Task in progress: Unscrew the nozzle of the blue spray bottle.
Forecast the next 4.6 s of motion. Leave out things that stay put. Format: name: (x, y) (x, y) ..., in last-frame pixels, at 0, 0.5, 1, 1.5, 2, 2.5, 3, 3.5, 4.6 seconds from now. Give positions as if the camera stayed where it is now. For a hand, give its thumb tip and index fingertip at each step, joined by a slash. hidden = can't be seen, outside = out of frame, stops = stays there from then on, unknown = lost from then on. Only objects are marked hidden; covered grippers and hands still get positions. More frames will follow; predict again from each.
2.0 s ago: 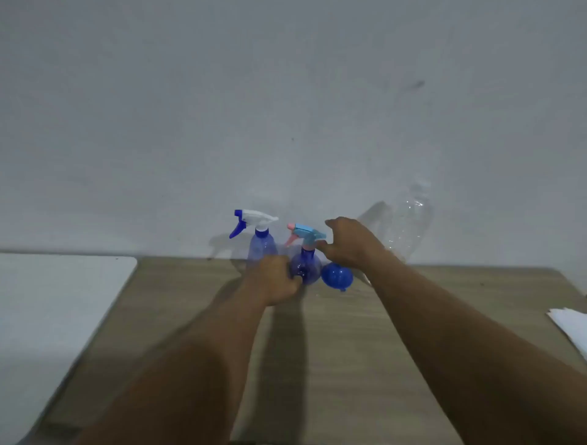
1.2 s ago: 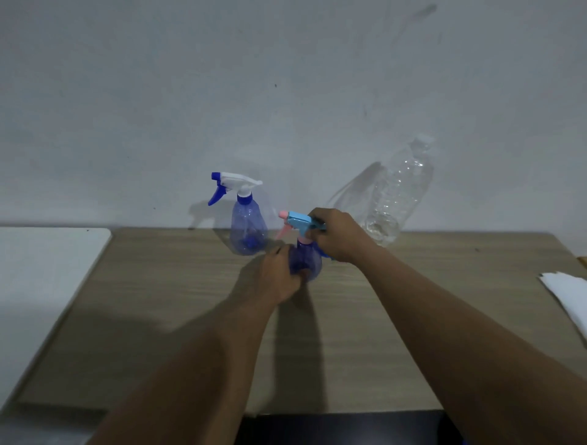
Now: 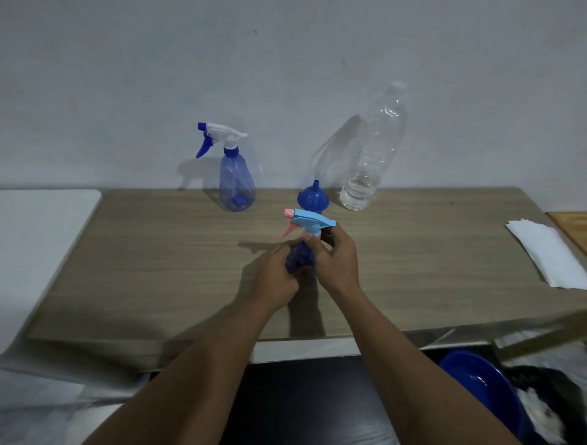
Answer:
light blue and pink spray nozzle: (309, 221) (309, 221) (312, 225) (316, 228) (317, 227) (315, 226) (314, 224) (316, 227) (327, 177)
right hand: (310, 235)/(312, 224) (311, 234)/(309, 226) (304, 238)/(316, 231) (308, 241)/(314, 225) (311, 240)/(312, 224) (310, 236)/(313, 203) (311, 236)/(321, 205) (309, 239)/(317, 223) (319, 198)/(332, 166)

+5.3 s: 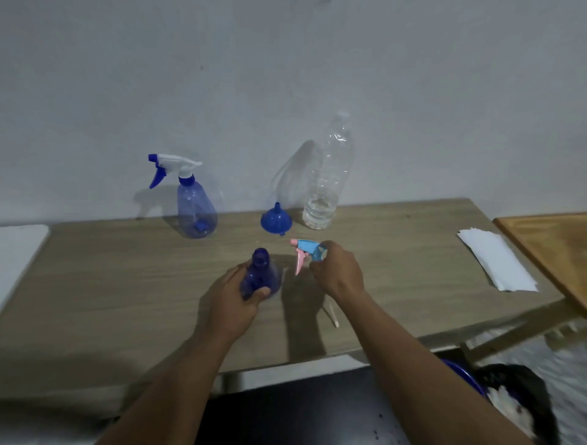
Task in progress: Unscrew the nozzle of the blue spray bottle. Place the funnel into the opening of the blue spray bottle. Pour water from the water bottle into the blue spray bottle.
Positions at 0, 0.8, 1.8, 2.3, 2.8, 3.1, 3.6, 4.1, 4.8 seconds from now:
light blue and pink spray nozzle: (309, 250) (301, 263) stops
blue plastic funnel: (276, 220) (276, 220) (276, 214) (275, 204) (257, 235) (255, 239) stops
left hand: (267, 292)/(258, 267) (265, 285)/(254, 260) (265, 285)/(248, 262) (269, 277)/(262, 250) (264, 289)/(254, 267) (263, 288)/(255, 265) (265, 288)/(254, 263) (258, 302)/(242, 286) (328, 202)/(303, 178)
right hand: (315, 261)/(321, 247) (299, 259)/(308, 248) (266, 223)/(280, 195) (272, 221)/(286, 191) (250, 263)/(271, 220) (243, 260)/(268, 218) (248, 264)/(273, 220) (274, 241)/(291, 211) (335, 168)/(352, 140)

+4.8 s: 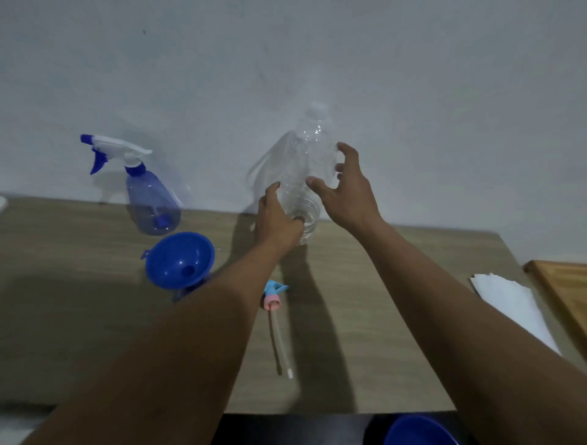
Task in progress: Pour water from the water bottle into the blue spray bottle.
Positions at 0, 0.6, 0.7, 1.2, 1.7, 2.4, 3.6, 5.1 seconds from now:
clear plastic water bottle: (307, 174) (336, 204) (348, 219) (361, 292) (351, 289) (350, 282) (350, 273) (350, 268)
white bottle cap: (316, 110) (355, 134) (370, 145) (394, 218) (419, 228) (395, 211) (396, 205) (376, 337)
left hand: (302, 218)/(278, 183) (334, 249)/(316, 214) (348, 265)/(325, 225) (357, 311)/(334, 269) (354, 306)/(333, 263) (352, 300)/(333, 260) (354, 295)/(330, 254) (349, 294)/(329, 256)
right hand: (309, 178)/(338, 145) (343, 194)/(360, 169) (354, 208)/(371, 181) (367, 282)/(392, 227) (382, 209)/(386, 207) (374, 208)/(367, 197) (373, 203)/(375, 188) (368, 339)/(368, 325)

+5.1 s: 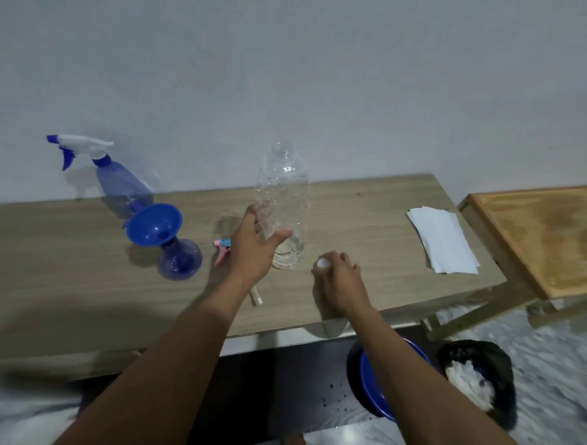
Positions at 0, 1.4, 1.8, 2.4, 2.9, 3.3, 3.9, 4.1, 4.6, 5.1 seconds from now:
clear plastic water bottle: (283, 206) (229, 198) (228, 219) (228, 219) (232, 217) (232, 216) stops
left hand: (290, 229)/(273, 204) (175, 231)/(116, 214) (173, 235)/(139, 215) (173, 238)/(147, 213) stops
right hand: (320, 269)/(322, 260) (227, 177)/(234, 120) (209, 201)/(188, 154) (208, 210)/(179, 169) (214, 213)/(181, 175) stops

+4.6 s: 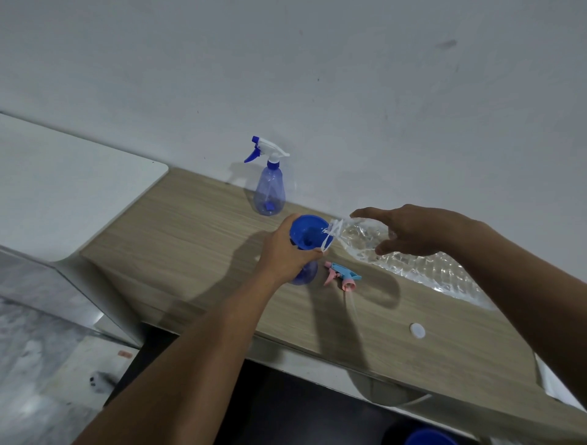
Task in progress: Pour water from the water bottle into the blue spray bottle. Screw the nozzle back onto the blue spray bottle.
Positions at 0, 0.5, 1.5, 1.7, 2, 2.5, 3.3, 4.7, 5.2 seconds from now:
blue translucent spray bottle body: (305, 272) (306, 271) (311, 268) (312, 268) (313, 268) (311, 271) (302, 269) (283, 262) (284, 262)
blue plastic funnel: (310, 232) (310, 232) (309, 233) (309, 233) (309, 234) (308, 235) (305, 232) (303, 237) (300, 247)
clear plastic water bottle: (413, 257) (413, 255) (378, 225) (378, 212) (377, 215) (377, 210) stops
left hand: (324, 251)/(310, 221) (325, 252)/(312, 222) (328, 253)/(312, 220) (329, 253)/(311, 220) (327, 255)/(312, 223) (327, 254)/(298, 209) (301, 279)/(294, 257) (287, 279)/(285, 256) (288, 279)/(286, 255)
right hand: (372, 249)/(352, 210) (376, 246)/(354, 207) (375, 215)/(386, 178) (379, 206)/(399, 172) (379, 211)/(405, 181) (392, 257)/(408, 232) (296, 245)/(314, 206) (295, 243)/(310, 228) (325, 271)/(319, 264)

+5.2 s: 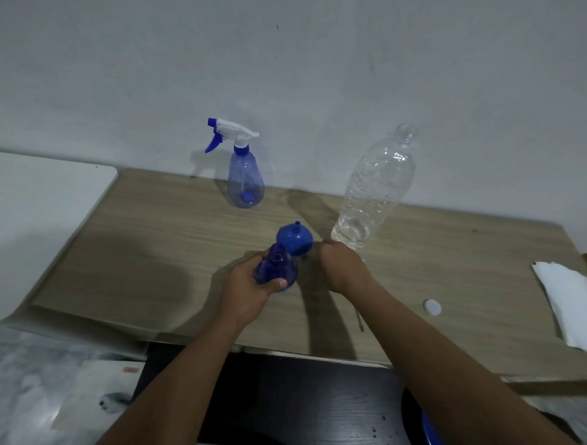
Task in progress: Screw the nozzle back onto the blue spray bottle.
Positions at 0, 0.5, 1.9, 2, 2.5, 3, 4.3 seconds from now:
light blue and pink spray nozzle: (340, 271) (330, 276) (279, 238) (279, 237) (273, 243) (285, 241) (288, 242)
right hand: (325, 264)/(317, 256) (327, 280)/(332, 262) (285, 246)/(287, 233) (284, 245)/(285, 231) (280, 251)/(283, 241) (273, 259)/(288, 249) (274, 258)/(290, 251)

